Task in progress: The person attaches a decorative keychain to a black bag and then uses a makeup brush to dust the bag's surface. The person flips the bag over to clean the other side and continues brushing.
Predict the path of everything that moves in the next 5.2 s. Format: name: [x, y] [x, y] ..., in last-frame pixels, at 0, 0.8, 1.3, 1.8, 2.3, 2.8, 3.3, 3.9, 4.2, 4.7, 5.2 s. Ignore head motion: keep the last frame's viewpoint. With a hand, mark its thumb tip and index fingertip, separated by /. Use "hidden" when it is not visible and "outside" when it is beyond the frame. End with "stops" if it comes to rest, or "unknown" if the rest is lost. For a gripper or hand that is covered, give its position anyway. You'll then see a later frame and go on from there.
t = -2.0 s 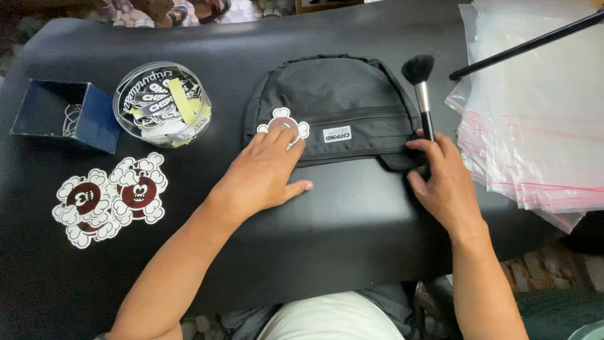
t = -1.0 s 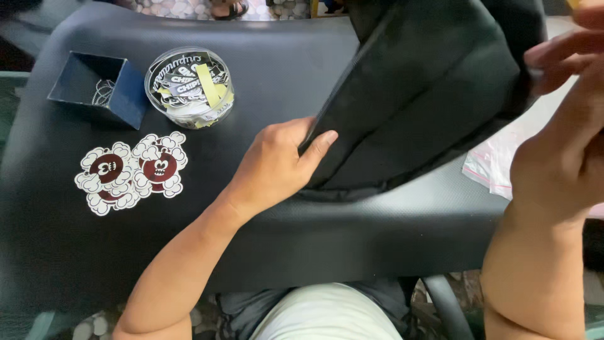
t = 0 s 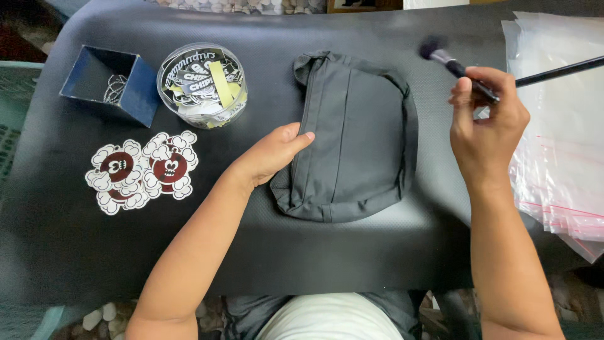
black makeup brush: [462, 74] [394, 79] [393, 106] [389, 91] [414, 165] [493, 110] [499, 124] [519, 164] [482, 170] [442, 184] [453, 111]
left hand: [313, 133]/[318, 143] [317, 115]/[330, 129] [315, 115]/[321, 126] [311, 116]/[318, 128] [312, 123]/[298, 125] [318, 137]/[299, 147] [376, 144]/[374, 129] [403, 138]/[420, 124] [399, 138]/[421, 126] [410, 113]/[416, 106] [413, 101]/[421, 103]
right hand: [465, 78]/[471, 76] [411, 84]/[405, 76] [425, 87]/[407, 96] [409, 98]/[396, 91] [436, 139]/[426, 159] [516, 127]/[506, 123] [511, 148]/[502, 135] [530, 190]/[515, 178] [472, 199]/[469, 188] [411, 223]/[423, 205] [436, 131]/[438, 119]

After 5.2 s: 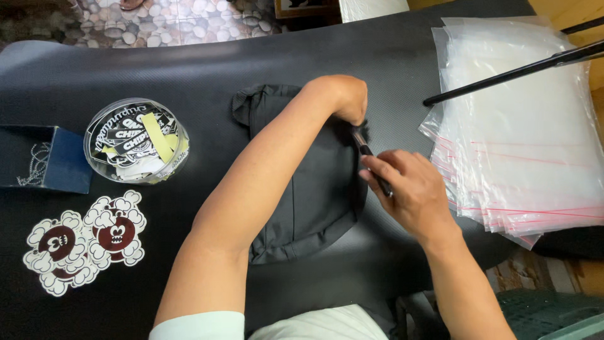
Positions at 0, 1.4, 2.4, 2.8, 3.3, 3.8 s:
black makeup brush: [371, 161] [380, 165] [329, 235] [312, 244] [403, 156] [393, 170]
left hand: [352, 125]/[360, 125] [307, 94]/[310, 83] [286, 260]/[279, 245] [291, 263]/[255, 237] [272, 266]/[234, 227] [271, 263]/[243, 230]
right hand: [365, 170]/[366, 159] [387, 145]/[392, 157] [347, 203]/[341, 215] [349, 214]/[340, 217] [400, 177]/[406, 158] [350, 234]/[337, 202]

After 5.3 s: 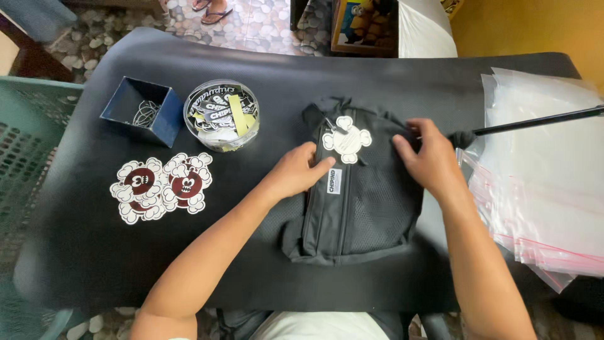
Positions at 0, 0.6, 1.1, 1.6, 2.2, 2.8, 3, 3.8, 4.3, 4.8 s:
black makeup brush: [459, 159] [459, 159] [459, 159] [454, 168] [440, 144] [395, 150] [405, 132] [401, 111] [424, 137] [382, 172]
skull-and-crossbones keychain tag: [346, 140] [340, 137] [351, 128] [351, 128] [351, 128] [351, 128] [351, 128] [339, 96] [356, 134] [356, 134]
left hand: [329, 161]/[318, 164] [310, 148]/[310, 141] [325, 155]/[326, 134] [332, 152]/[340, 124] [342, 147]/[345, 113] [350, 145]/[345, 99] [346, 148]/[345, 99] [329, 103]/[335, 93] [350, 149]/[345, 108] [332, 137]/[337, 121]
right hand: [396, 140]/[410, 125] [345, 162]/[350, 149] [383, 139]/[396, 122] [440, 180]/[458, 165] [439, 159]/[443, 167] [422, 148]/[419, 148] [426, 142]/[423, 137] [411, 129]/[414, 116] [455, 145]/[448, 139] [404, 164]/[395, 163]

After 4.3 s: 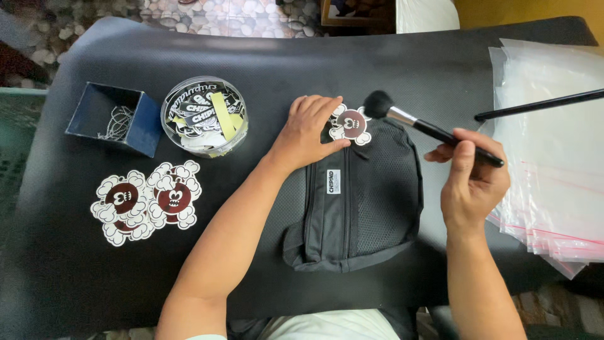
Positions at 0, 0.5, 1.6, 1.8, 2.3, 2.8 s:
black makeup brush: [430, 129] [385, 171] [451, 156] stops
left hand: [348, 144]/[340, 99] [329, 132]/[333, 113] [336, 141]/[342, 119] [332, 141]/[340, 123] [344, 130]/[341, 107] [339, 134]/[336, 119]
right hand: [469, 142]/[459, 135] [411, 166]/[400, 165] [432, 185]/[434, 178] [427, 184]/[429, 177] [423, 188]/[422, 182] [545, 211]/[571, 200]

